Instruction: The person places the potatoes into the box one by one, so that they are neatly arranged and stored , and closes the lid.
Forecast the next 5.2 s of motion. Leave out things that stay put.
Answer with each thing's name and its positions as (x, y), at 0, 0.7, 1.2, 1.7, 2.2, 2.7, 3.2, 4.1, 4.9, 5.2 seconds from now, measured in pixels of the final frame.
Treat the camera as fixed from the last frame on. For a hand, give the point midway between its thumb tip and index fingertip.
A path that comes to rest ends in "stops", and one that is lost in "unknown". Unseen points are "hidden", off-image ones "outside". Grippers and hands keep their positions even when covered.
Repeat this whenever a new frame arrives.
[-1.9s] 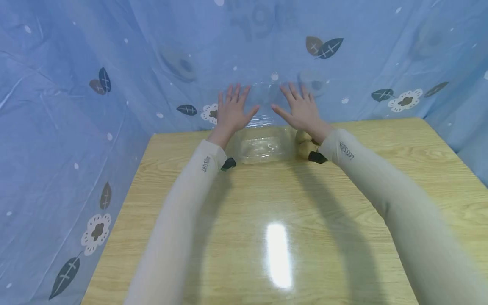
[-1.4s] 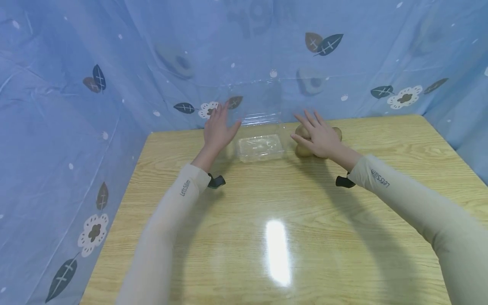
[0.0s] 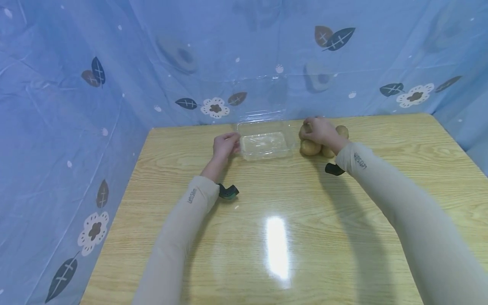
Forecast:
potato: (305, 132) (303, 126) (292, 119) (266, 125) (249, 133) (245, 137) (250, 137) stops
potato: (310, 147) (310, 147) (310, 147) (310, 147) (310, 147) (310, 147) (310, 147) (310, 147) (307, 146) (309, 130)
right hand: (306, 129) (303, 125) (290, 119) (264, 127) (247, 135) (245, 138) (252, 129) (307, 125) (306, 146) (309, 132)

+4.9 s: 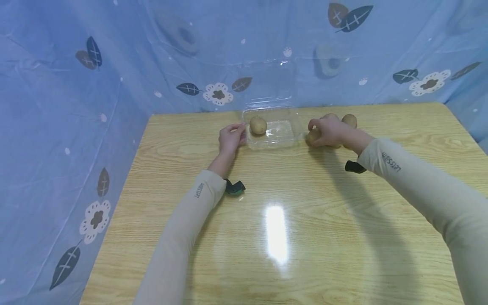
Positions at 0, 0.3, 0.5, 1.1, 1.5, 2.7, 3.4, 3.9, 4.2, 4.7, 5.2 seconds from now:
potato: (314, 136) (318, 119) (313, 113) (275, 126) (263, 131) (255, 136) stops
right hand: (314, 137) (317, 121) (311, 115) (273, 128) (263, 132) (259, 132) (287, 119) (323, 117) (328, 118) (327, 118) (323, 111)

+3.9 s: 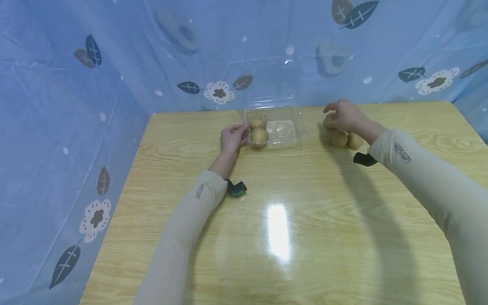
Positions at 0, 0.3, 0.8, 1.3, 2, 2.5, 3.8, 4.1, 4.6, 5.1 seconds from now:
potato: (331, 121) (331, 122) (329, 121) (327, 111) (288, 112) (278, 120) (274, 123) stops
right hand: (326, 116) (331, 118) (330, 118) (326, 110) (287, 114) (276, 119) (279, 113) (291, 114) (320, 125) (336, 139)

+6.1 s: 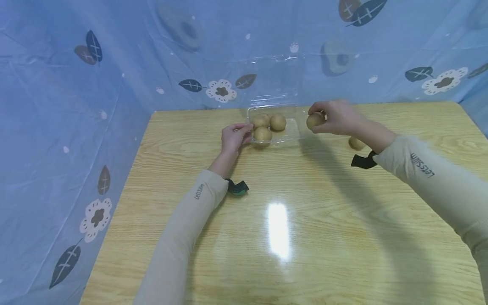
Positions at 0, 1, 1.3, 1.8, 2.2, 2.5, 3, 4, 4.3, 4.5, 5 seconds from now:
potato: (316, 122) (279, 131) (278, 132) (278, 134) stops
darker potato: (356, 123) (356, 123) (356, 123) (356, 123) (356, 123) (356, 123) (356, 123) (352, 122) (351, 123) (349, 116) (318, 107)
right hand: (314, 122) (279, 131) (278, 132) (277, 125) (286, 123) (302, 118) (332, 117) (353, 116) (351, 118) (347, 114) (316, 106)

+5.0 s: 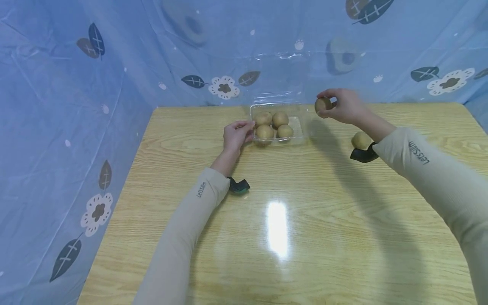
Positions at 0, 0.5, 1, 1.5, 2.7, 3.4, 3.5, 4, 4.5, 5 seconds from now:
darker potato: (323, 106) (295, 111) (291, 113) (291, 115) (292, 116) stops
potato: (361, 141) (361, 141) (361, 141) (361, 141) (361, 141) (361, 141) (361, 141) (361, 141) (360, 138) (356, 132)
right hand: (320, 105) (293, 112) (290, 113) (292, 112) (295, 116) (311, 107) (321, 109) (363, 129) (361, 136) (355, 130)

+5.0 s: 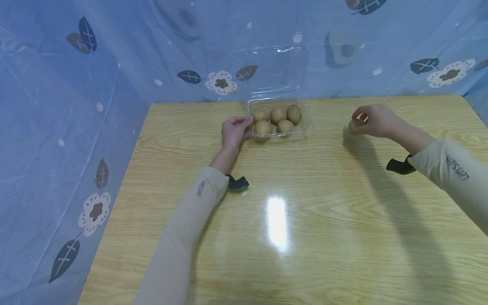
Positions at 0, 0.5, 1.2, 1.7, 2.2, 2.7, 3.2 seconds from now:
potato: (356, 126) (316, 111) (297, 117) (295, 122) (292, 125) stops
left hand: (253, 117) (252, 117) (252, 117) (252, 117) (252, 117) (251, 116) (243, 59)
right hand: (354, 124) (315, 109) (298, 115) (295, 120) (295, 122) (294, 105) (307, 48)

